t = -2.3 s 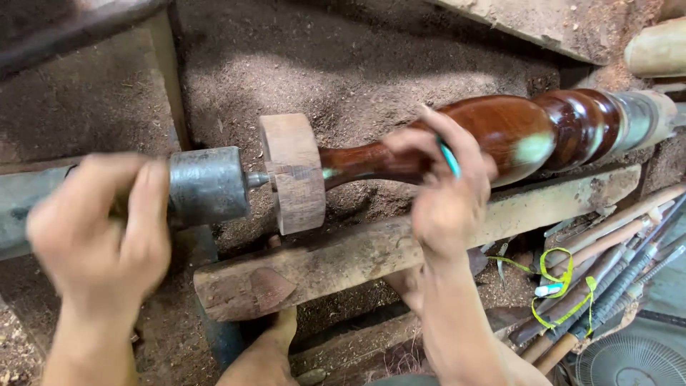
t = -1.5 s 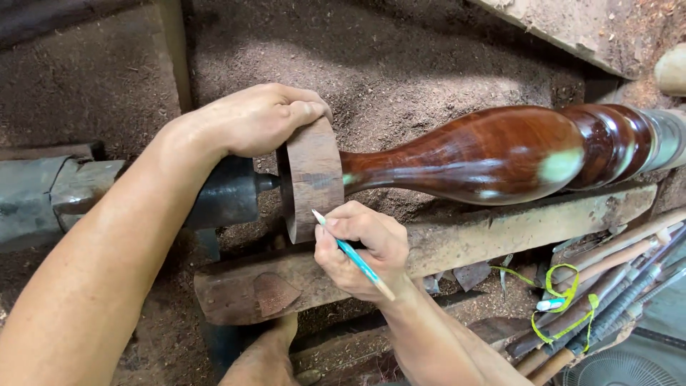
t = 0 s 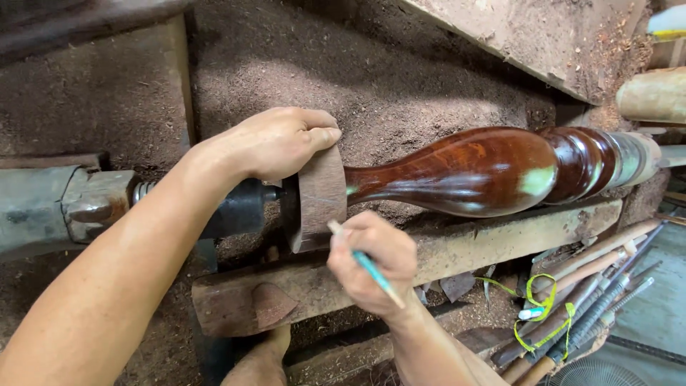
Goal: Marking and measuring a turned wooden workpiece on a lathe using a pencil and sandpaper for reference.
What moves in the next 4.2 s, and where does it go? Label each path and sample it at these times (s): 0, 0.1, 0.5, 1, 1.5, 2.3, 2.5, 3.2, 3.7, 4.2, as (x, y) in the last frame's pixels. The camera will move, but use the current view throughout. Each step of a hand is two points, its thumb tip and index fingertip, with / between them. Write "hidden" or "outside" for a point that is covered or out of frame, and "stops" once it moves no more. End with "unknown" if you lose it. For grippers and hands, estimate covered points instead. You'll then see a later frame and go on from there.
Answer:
teal pencil: (367, 265) (391, 260) (375, 269) (356, 265) (391, 277) (364, 270) (379, 293) (363, 266) (358, 266) (392, 271)
glossy turned wooden workpiece with disc end: (456, 174) (456, 170) (466, 175) (459, 178) (462, 186) (468, 190) (466, 182) stops
left hand: (337, 132)/(335, 131) (334, 133)/(332, 138) (332, 129)/(337, 108) (332, 120)/(321, 109) (345, 147)/(328, 148) (336, 115)/(323, 118) (348, 128)/(335, 129) (319, 107)/(314, 102) (339, 113)/(329, 115) (350, 156)/(333, 145)
right hand: (333, 238)/(343, 241) (357, 235)/(367, 235) (347, 247)/(358, 241) (328, 237)/(339, 238) (365, 252)/(377, 246) (333, 242)/(343, 250) (346, 262)/(355, 262) (331, 242)/(343, 243) (330, 239)/(344, 244) (361, 243)/(376, 240)

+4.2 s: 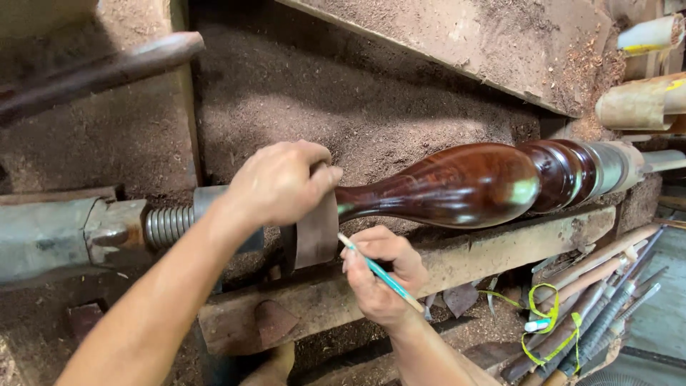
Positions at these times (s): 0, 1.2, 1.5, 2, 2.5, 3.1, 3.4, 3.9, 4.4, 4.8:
teal pencil: (381, 273) (372, 279) (343, 264) (361, 263) (361, 275) (355, 267) (384, 269) (359, 263) (357, 266) (392, 270)
left hand: (338, 171)/(323, 163) (339, 183)/(329, 165) (316, 137)/(307, 136) (317, 156)/(319, 155) (313, 163)/(320, 136) (327, 143)/(315, 152) (341, 162)/(328, 161) (288, 120)/(302, 115) (313, 119)/(314, 125) (345, 165)/(329, 175)
right hand: (351, 249)/(364, 245) (343, 260)/(355, 258) (315, 245)/(326, 246) (326, 243)/(337, 248) (333, 254)/(343, 254) (322, 246)/(333, 253) (357, 247)/(369, 245) (327, 242)/(337, 241) (324, 243)/(336, 245) (366, 251)/(375, 251)

